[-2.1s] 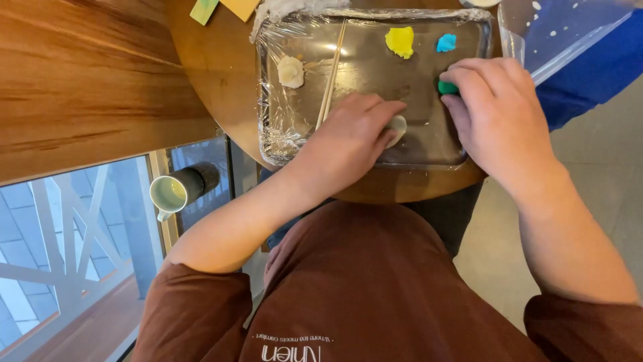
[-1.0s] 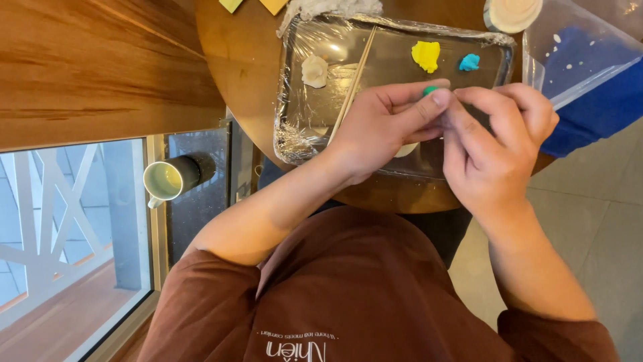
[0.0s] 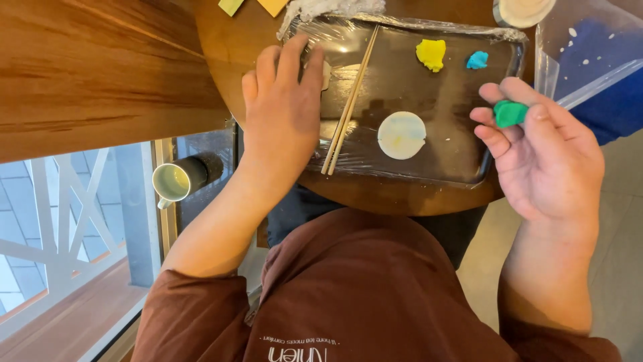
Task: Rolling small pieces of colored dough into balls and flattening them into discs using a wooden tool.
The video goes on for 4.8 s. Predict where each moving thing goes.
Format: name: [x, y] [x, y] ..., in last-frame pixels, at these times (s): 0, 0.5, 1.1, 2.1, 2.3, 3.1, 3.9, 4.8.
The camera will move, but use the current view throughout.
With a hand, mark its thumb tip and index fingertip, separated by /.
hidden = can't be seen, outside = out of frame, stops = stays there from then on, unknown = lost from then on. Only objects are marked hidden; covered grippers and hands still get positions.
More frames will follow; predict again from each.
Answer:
green dough ball: [509, 114] [473, 119] hidden [504, 119] [488, 139] [486, 136] [496, 140] [488, 153]
white dough lump: [325, 75] [390, 99] [461, 121] [337, 71] stops
left hand: [295, 94]/[316, 51] [391, 120]/[391, 82] [464, 136]/[470, 112] [331, 78]/[334, 63] [374, 85]/[366, 60] [458, 145]/[474, 129] [331, 84]/[330, 55] [478, 143]/[500, 113]
right hand: [532, 109]/[509, 84] [493, 119]/[476, 92] [483, 125]/[472, 106] [513, 115]/[506, 92] [500, 119]/[499, 108] [469, 137]/[487, 104] [487, 152]/[502, 97] [484, 146]/[501, 137]

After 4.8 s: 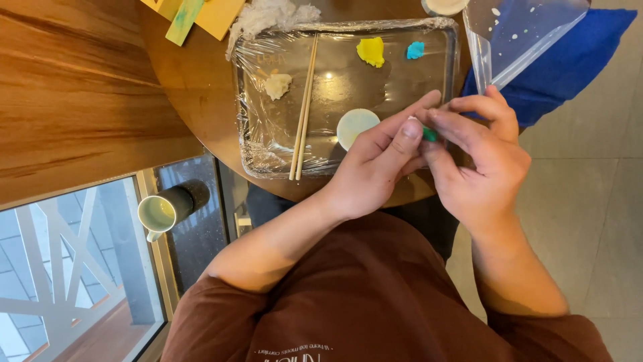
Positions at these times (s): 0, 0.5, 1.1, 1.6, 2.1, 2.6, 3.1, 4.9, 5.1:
green dough ball: [428, 134] [430, 139] [434, 129] [421, 119] [426, 118] [432, 139] [435, 116] hidden hidden
left hand: [412, 126]/[434, 96] [397, 112]/[448, 113] [419, 111]/[451, 93] [434, 120]/[462, 106] [443, 124]/[469, 90] [409, 102]/[464, 107] [442, 129]/[459, 76] [305, 56]/[397, 14] [307, 57]/[398, 11]
right hand: [425, 128]/[435, 117] [426, 137]/[424, 126] [439, 132]/[435, 91] [487, 136]/[502, 65] [445, 126]/[438, 104] [447, 137]/[437, 117] [463, 130]/[460, 96] [345, 194]/[334, 96] [323, 210]/[299, 101]

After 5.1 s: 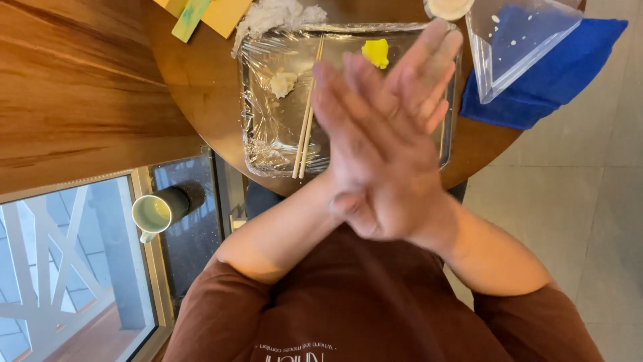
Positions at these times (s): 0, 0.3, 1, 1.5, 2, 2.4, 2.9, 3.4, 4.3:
green dough ball: hidden hidden [378, 138] hidden hidden hidden [241, 116] [251, 114] [237, 110]
white dough lump: [282, 83] [282, 83] [282, 83] [282, 83] [282, 83] [268, 91] [266, 81] [265, 81] [266, 106]
left hand: [323, 56]/[411, 15] [346, 102]/[403, 66] [366, 93]/[413, 77] [337, 139]/[353, 100] [248, 109]/[245, 88] [264, 113]/[251, 75] [274, 93]/[262, 68] [275, 90]/[261, 63] [268, 89]/[250, 55]
right hand: [340, 204]/[319, 96] [317, 212]/[293, 109] [382, 137]/[368, 56] [319, 169]/[320, 40] [301, 88]/[287, 76] [278, 84]/[277, 77] [276, 64]/[271, 58] [276, 77]/[270, 69] [298, 77]/[301, 57]

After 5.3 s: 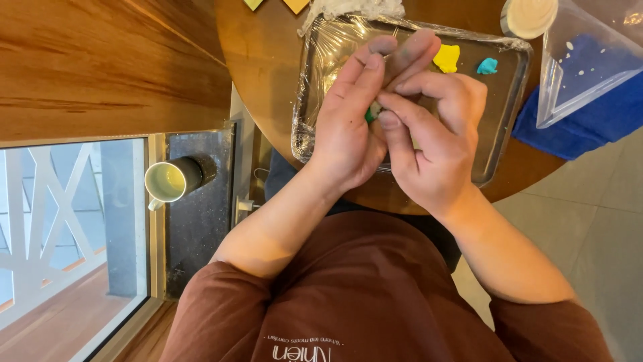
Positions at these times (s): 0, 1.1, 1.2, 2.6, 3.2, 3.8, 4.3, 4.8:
green dough ball: [372, 114] [378, 107] [391, 116] [385, 122] [422, 120] [451, 118] [437, 122] [443, 132]
left hand: [377, 63]/[395, 47] [370, 50]/[391, 53] [388, 64]/[413, 52] [358, 57]/[404, 62] [390, 73]/[432, 45] [430, 106]/[463, 87] [431, 107]/[450, 86] [430, 119]/[456, 102]
right hand: [390, 102]/[383, 94] [418, 112]/[422, 100] [457, 97]/[435, 74] [401, 139]/[414, 121] [398, 132]/[426, 101] [420, 135]/[455, 90] [417, 150]/[456, 79] [422, 148]/[453, 101]

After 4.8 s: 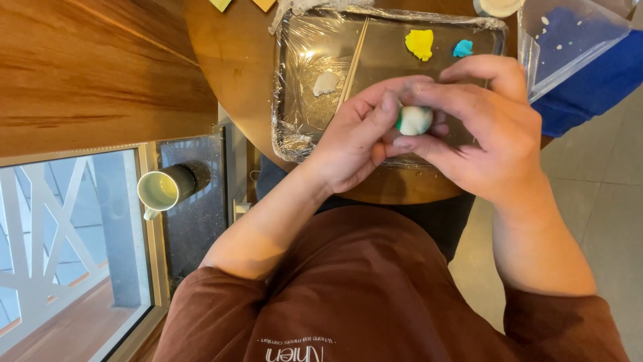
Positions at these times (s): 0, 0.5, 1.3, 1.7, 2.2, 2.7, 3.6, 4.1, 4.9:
green dough ball: [414, 120] [464, 134] [465, 55] [480, 84] [485, 94] [487, 104] [479, 102] [480, 105] [484, 100]
blue dough piece: [462, 48] [462, 48] [464, 42] [480, 71] [419, 83] [481, 87] [490, 87] [491, 90] [500, 92]
left hand: [399, 107]/[427, 89] [401, 142]/[394, 98] [421, 125]/[414, 76] [429, 103]/[437, 67] [415, 90]/[400, 82] [465, 99]/[480, 75] [465, 113]/[475, 76] [468, 110]/[480, 83] [475, 107]/[470, 43]
right hand: [395, 138]/[419, 87] [436, 137]/[456, 118] [459, 66]/[466, 44] [465, 93]/[488, 67] [470, 104]/[489, 77] [471, 115]/[496, 87] [482, 114]/[488, 90] [496, 107]/[496, 91] [497, 115]/[505, 84]

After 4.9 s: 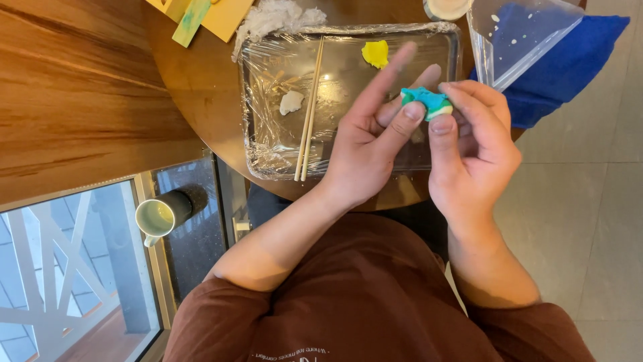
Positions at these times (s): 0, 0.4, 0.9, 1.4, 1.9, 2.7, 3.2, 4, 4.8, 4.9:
green dough ball: [427, 105] [428, 105] [421, 114] [396, 115] [387, 125] [371, 142] hidden hidden [391, 154] hidden
blue dough piece: [429, 99] [429, 101] [423, 111] [400, 107] hidden hidden hidden hidden hidden hidden
left hand: [418, 113]/[408, 52] [415, 119]/[426, 80] [418, 128]/[398, 53] [416, 118]/[432, 87] [316, 139]/[337, 77] [369, 82]/[403, 72] [372, 82]/[427, 60] [340, 89]/[390, 51] [373, 110]/[414, 87] [347, 96]/[375, 48]
right hand: [439, 118]/[446, 87] [446, 107]/[435, 89] [441, 111]/[436, 91] [530, 128]/[509, 85] [315, 154]/[314, 53] [414, 171]/[371, 96] [343, 167]/[316, 89] [323, 183]/[309, 94] [370, 141]/[349, 51] [354, 176]/[345, 91]

